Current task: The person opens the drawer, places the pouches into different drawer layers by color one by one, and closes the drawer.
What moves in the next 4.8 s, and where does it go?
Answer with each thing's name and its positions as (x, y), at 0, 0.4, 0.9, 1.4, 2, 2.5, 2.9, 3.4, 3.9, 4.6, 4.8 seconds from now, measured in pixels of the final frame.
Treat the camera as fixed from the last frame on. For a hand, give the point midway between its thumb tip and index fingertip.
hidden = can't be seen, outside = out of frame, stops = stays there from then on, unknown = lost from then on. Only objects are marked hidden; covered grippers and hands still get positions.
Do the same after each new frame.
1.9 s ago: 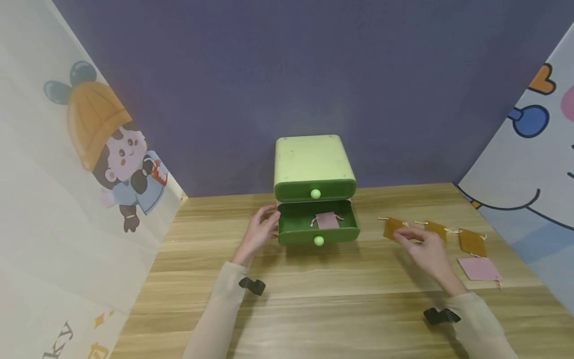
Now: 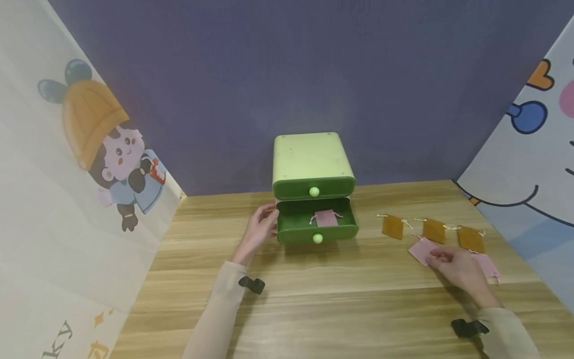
small pink drawstring pouch: (422, 250) (423, 251) (423, 252) (422, 251) (420, 250) (415, 248) (412, 245) (409, 244) (402, 241) (395, 239) (394, 238)
right hand: (436, 257) (435, 258) (434, 260) (434, 260) (432, 256) (427, 253) (424, 251) (421, 249) (414, 246) (408, 244) (407, 243)

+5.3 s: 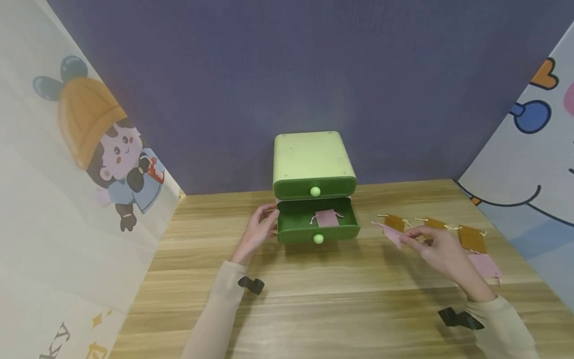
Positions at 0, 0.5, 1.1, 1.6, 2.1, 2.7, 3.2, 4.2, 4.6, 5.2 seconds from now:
small pink drawstring pouch: (393, 235) (388, 230) (377, 226) (364, 220) (352, 219) (340, 216) (331, 215) (334, 219) stops
right hand: (407, 241) (400, 236) (389, 230) (378, 225) (364, 223) (352, 219) (342, 216) (349, 215) (355, 216) (370, 220)

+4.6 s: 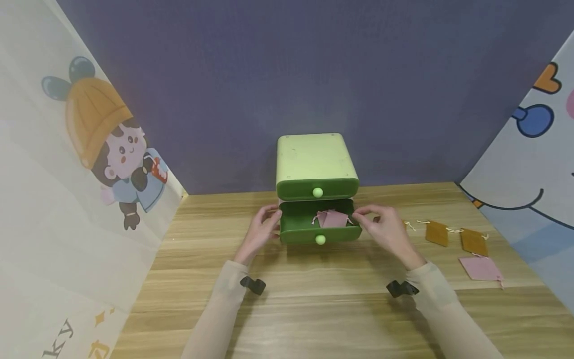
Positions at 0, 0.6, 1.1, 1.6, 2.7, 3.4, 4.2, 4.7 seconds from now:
right hand: (357, 217) (372, 222) (390, 230) (399, 236) (426, 248) (442, 256) (467, 260) (477, 267)

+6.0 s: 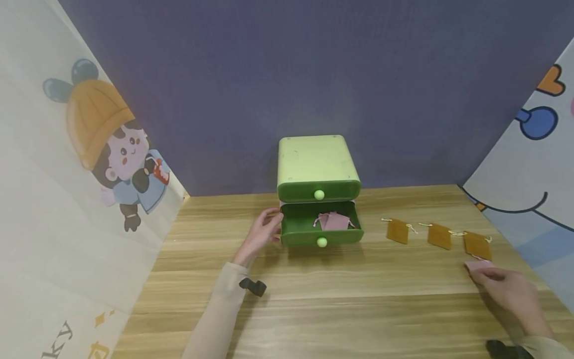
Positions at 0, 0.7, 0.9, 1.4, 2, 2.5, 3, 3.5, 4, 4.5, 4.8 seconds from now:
pink drawstring pouch: (479, 266) (470, 261) (462, 258) (448, 252) (435, 250) (417, 239) (405, 235) (397, 232) (379, 227) (371, 222) (367, 220)
right hand: (483, 275) (478, 265) (473, 263) (463, 261) (447, 257) (432, 247) (419, 241) (411, 238) (393, 233) (388, 228) (384, 227)

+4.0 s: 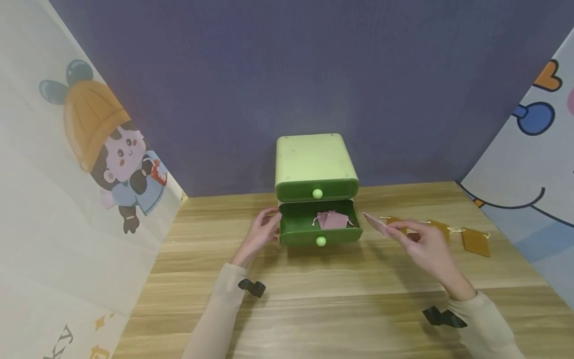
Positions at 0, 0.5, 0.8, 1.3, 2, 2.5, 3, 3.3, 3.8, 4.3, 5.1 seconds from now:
pink drawstring pouch: (378, 225) (371, 220) (368, 219) (360, 217) (350, 215) (342, 213) (336, 216) (335, 217) (331, 216) (325, 221) (325, 221)
right hand: (392, 231) (386, 226) (382, 225) (374, 222) (365, 220) (356, 217) (348, 217) (345, 217) (342, 216) (341, 218) (346, 221)

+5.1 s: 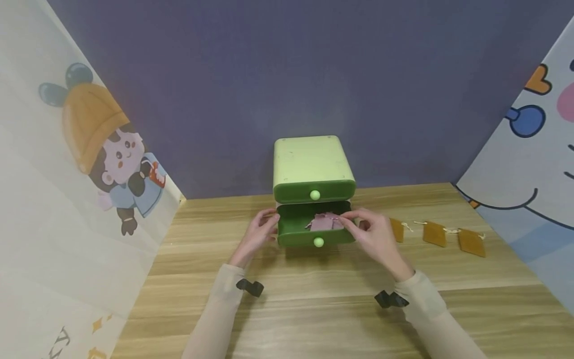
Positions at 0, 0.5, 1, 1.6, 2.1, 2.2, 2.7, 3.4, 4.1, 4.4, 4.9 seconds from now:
green drawer with round knob: (318, 227) (318, 227) (318, 226) (318, 226) (317, 223) (318, 222) (316, 220) (315, 219) (315, 217) stops
right hand: (343, 221) (330, 241) (323, 248) (321, 245) (320, 239) (320, 238) (319, 232) (318, 227) (317, 222) (316, 220) (317, 217)

